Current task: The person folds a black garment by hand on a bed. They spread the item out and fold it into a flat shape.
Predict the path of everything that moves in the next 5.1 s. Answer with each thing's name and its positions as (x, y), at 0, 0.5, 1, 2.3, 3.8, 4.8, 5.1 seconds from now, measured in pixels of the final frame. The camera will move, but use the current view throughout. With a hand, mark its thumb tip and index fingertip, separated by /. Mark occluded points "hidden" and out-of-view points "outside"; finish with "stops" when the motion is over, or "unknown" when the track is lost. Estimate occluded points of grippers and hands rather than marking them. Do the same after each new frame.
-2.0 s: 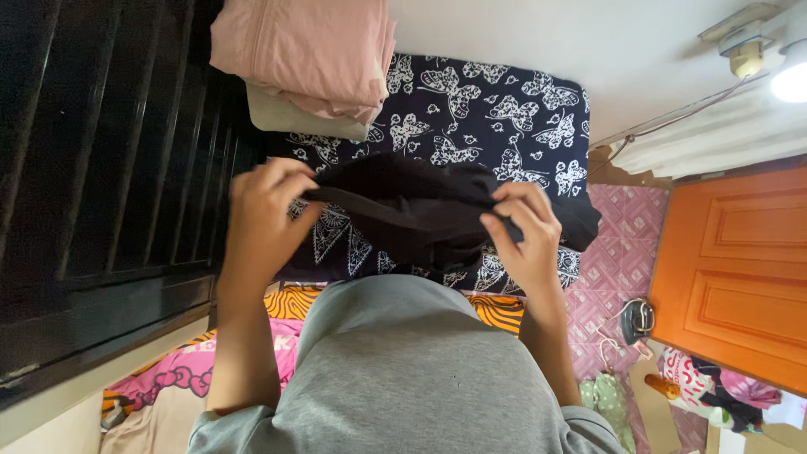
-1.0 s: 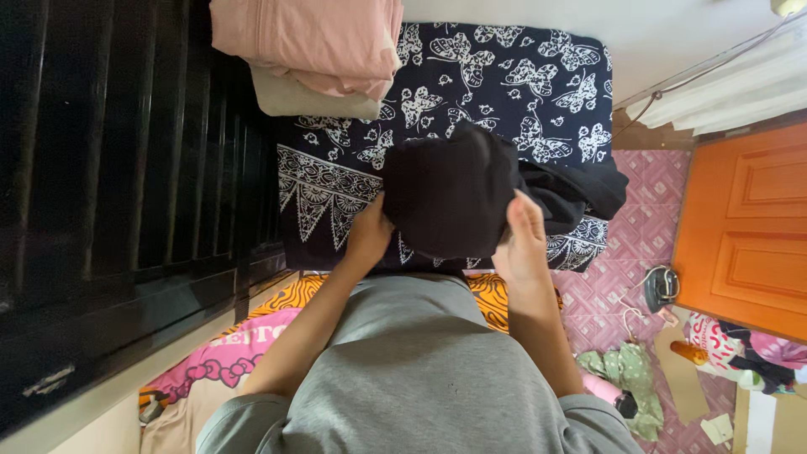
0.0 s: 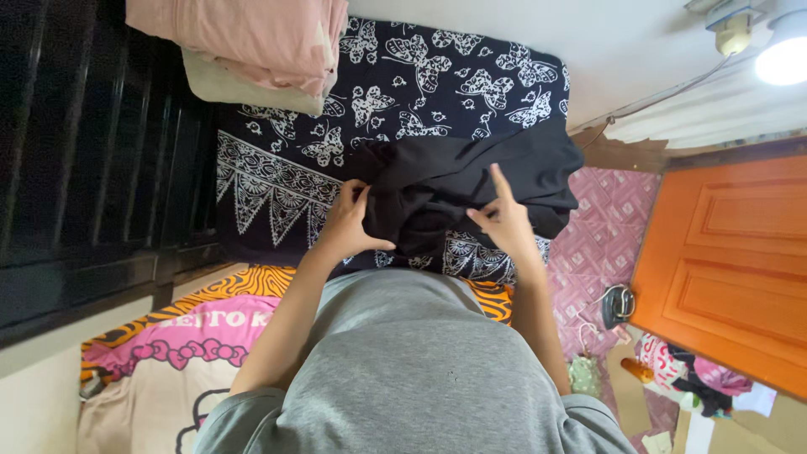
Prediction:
black garment: (454, 187) (435, 170) (410, 147) (407, 173) (417, 186) (424, 194) (413, 188)
left hand: (390, 242)/(372, 187) (312, 171)/(293, 129) (364, 211)/(332, 210) (262, 182)/(276, 150) (393, 212)/(393, 201) (386, 194)/(385, 188) (356, 185)/(358, 185)
right hand: (472, 214)/(496, 171) (581, 142)/(604, 124) (443, 230)/(452, 205) (426, 211)/(425, 187) (425, 208)/(427, 195) (438, 200)/(433, 198) (414, 210)/(405, 215)

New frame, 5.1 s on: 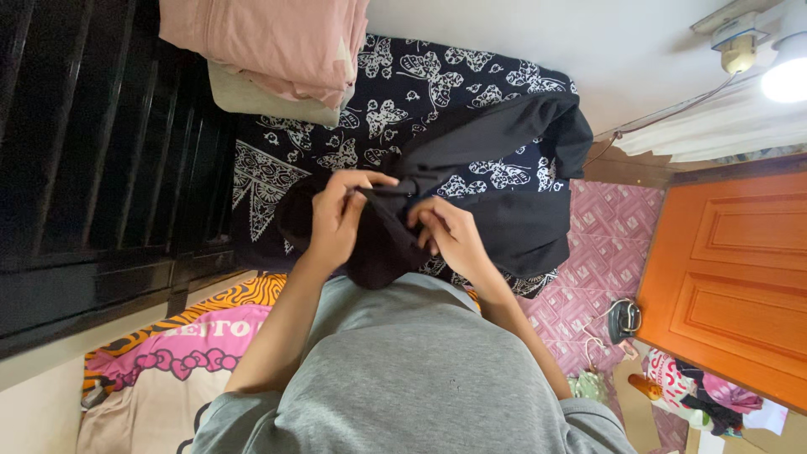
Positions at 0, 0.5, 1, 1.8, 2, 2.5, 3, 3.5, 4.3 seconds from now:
black garment: (422, 189) (428, 197) (447, 180) (457, 168) (457, 163) (463, 159) (463, 159) (439, 177) (433, 158)
left hand: (367, 186)/(369, 185) (378, 209)/(385, 206) (368, 193)/(359, 176) (346, 192)/(343, 183) (382, 226)/(382, 202) (372, 194)/(365, 177) (417, 212)/(411, 200) (330, 180)/(339, 174) (308, 148)/(334, 139)
right hand: (422, 212)/(413, 217) (438, 196)/(474, 170) (548, 129)/(549, 124) (551, 136)/(596, 92) (464, 203)/(475, 173) (475, 199)/(480, 189) (402, 205)/(385, 192) (469, 190)/(463, 169) (505, 123)/(532, 92)

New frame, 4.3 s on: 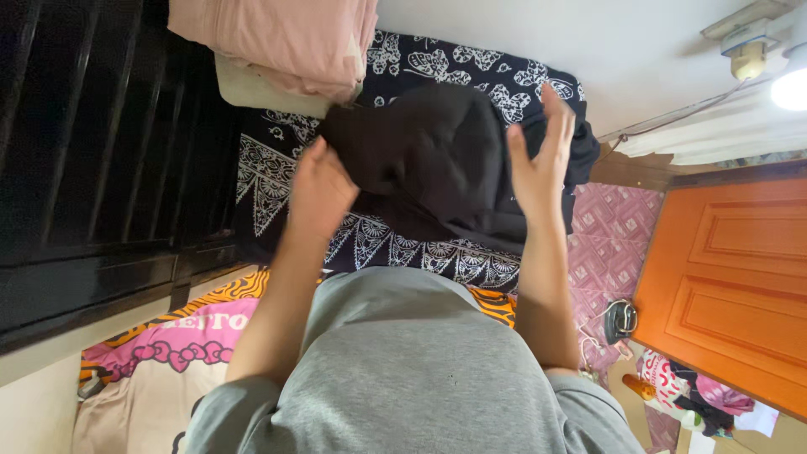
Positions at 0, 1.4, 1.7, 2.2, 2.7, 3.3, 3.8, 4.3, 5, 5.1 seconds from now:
black garment: (441, 158) (469, 173) (452, 180) (443, 172) (448, 166) (411, 174) (409, 193) (437, 173) (448, 181) (453, 181)
left hand: (317, 145)/(343, 137) (408, 156)/(396, 147) (399, 153)/(387, 150) (395, 173)/(380, 165) (426, 207)/(403, 177) (294, 167)/(330, 154) (275, 161)/(320, 157) (323, 147)/(290, 124) (404, 188)/(395, 181) (404, 199)/(382, 166)
right hand: (515, 124)/(543, 94) (551, 185)/(567, 175) (429, 283)/(419, 258) (427, 202)/(443, 199) (420, 191)/(423, 205) (430, 193)/(436, 174) (463, 154)/(461, 144) (534, 134)/(540, 128) (501, 180)/(491, 176) (512, 184)/(501, 183)

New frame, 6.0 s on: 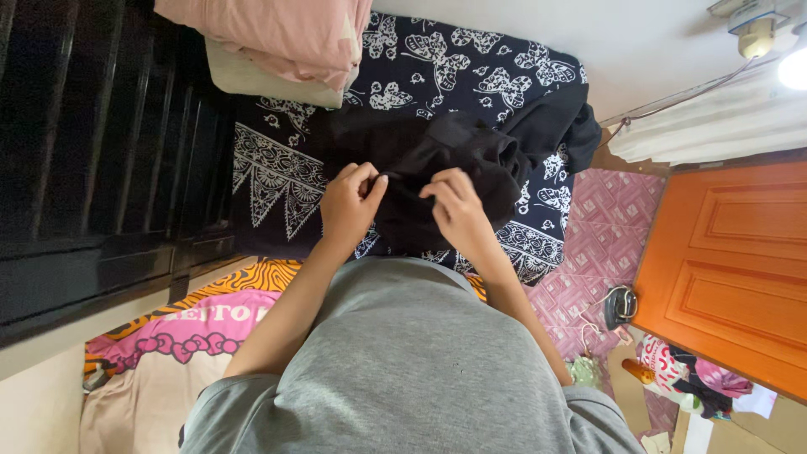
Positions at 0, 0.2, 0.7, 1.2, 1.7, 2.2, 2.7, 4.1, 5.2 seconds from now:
black garment: (441, 164) (439, 166) (438, 163) (434, 170) (431, 177) (438, 164) (412, 174) (394, 171) (396, 173)
left hand: (384, 178)/(372, 187) (386, 186)/(376, 191) (393, 188)/(378, 173) (369, 172)/(371, 171) (312, 142)/(306, 164) (407, 206)/(403, 187) (353, 193)/(351, 195) (360, 223)/(356, 196) (334, 176)/(314, 154)
right hand: (436, 201)/(425, 193) (424, 203)/(408, 185) (420, 198)/(413, 191) (454, 183)/(453, 174) (522, 172)/(526, 173) (450, 212)/(450, 210) (409, 215)/(412, 212) (375, 219)/(383, 214) (411, 181)/(423, 184)

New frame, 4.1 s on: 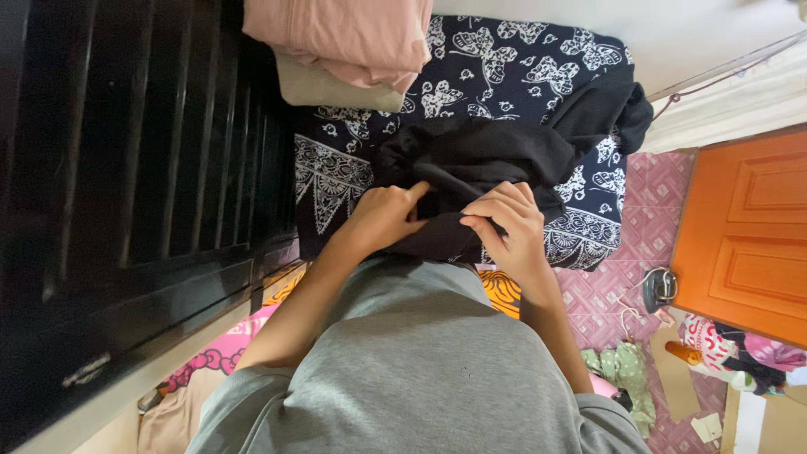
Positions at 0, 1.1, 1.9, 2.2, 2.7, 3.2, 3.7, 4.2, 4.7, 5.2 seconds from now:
black garment: (469, 170) (478, 171) (461, 174) (453, 175) (461, 172) (448, 165) (468, 170) (478, 173) (464, 164) (452, 169)
left hand: (429, 223)/(423, 197) (417, 178)/(399, 158) (398, 178)/(396, 155) (386, 179)/(395, 157) (389, 174)/(399, 156) (384, 165)/(397, 153) (404, 185)/(399, 151) (440, 219)/(443, 202) (450, 180)/(437, 182) (326, 128)/(335, 131)
right hand: (460, 217)/(469, 212) (491, 178)/(501, 181) (451, 205)/(453, 199) (454, 195)/(460, 184) (421, 211)/(426, 205) (439, 196)/(444, 193) (499, 177)/(509, 180) (569, 144)/(558, 150) (470, 169)/(469, 164) (470, 208)/(474, 204)

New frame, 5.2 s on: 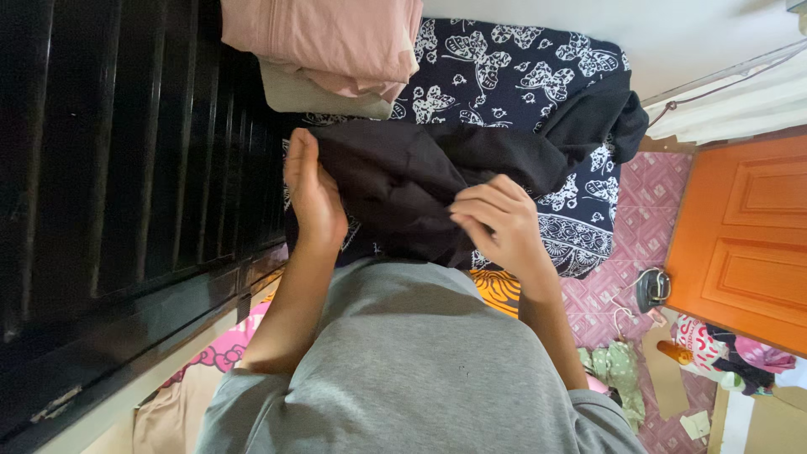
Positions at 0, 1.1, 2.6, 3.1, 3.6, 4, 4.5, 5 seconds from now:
black garment: (435, 177) (455, 186) (454, 175) (461, 176) (449, 186) (450, 192) (453, 186) (441, 174)
left hand: (309, 137)/(318, 140) (412, 226)/(418, 179) (384, 163)/(387, 161) (377, 184)/(378, 178) (427, 230)/(406, 186) (363, 198)/(360, 179) (438, 214)/(426, 202) (411, 181)/(414, 180)
right hand: (454, 215)/(457, 212) (493, 180)/(502, 184) (426, 216)/(429, 207) (409, 221)/(403, 206) (479, 173)/(480, 178) (588, 145)/(576, 164) (514, 155)/(501, 173) (427, 201)/(436, 175)

